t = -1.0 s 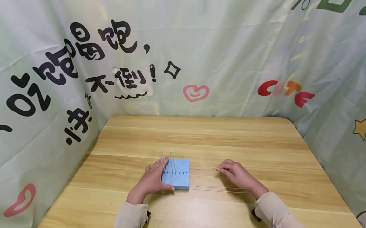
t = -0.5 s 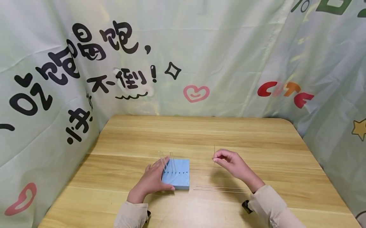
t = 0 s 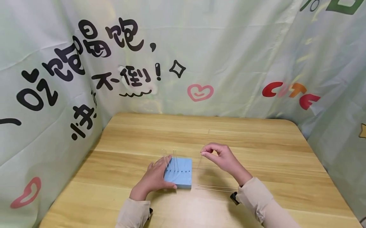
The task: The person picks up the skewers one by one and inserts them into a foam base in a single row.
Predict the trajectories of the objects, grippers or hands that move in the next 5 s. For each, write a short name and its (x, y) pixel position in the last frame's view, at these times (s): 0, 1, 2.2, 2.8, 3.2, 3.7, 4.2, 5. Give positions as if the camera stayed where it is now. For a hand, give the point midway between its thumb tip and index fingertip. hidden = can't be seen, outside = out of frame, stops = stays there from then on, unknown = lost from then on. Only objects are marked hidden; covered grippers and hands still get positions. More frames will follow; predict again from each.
thin wooden skewer: (201, 156) (181, 153) (181, 160) stops
thin wooden skewer: (223, 187) (223, 187) (223, 187) (223, 187) (223, 187) (223, 187) (223, 186) (223, 177)
right hand: (205, 155) (184, 156) (183, 166) (202, 161) (222, 166) (226, 178) (225, 186) (225, 177)

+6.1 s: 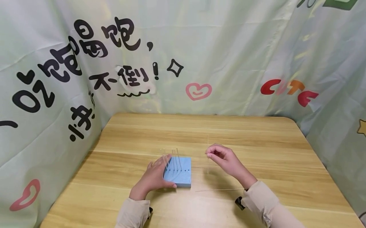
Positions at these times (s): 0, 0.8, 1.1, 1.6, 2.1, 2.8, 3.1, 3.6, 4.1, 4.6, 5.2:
thin wooden skewer: (208, 155) (186, 153) (185, 155) (183, 161) stops
thin wooden skewer: (223, 189) (223, 189) (223, 189) (223, 189) (223, 189) (223, 189) (223, 189) (221, 189) (221, 190) (220, 175) (218, 161)
right hand: (210, 157) (188, 153) (187, 156) (186, 164) (192, 163) (223, 168) (226, 183) (223, 190) (223, 189) (223, 177) (220, 161)

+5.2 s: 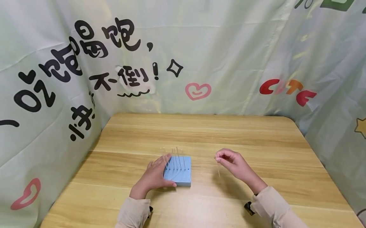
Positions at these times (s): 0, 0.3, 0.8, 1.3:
thin wooden skewer: (218, 160) (212, 152) (196, 150) (188, 153)
right hand: (220, 160) (215, 154) (200, 151) (192, 153)

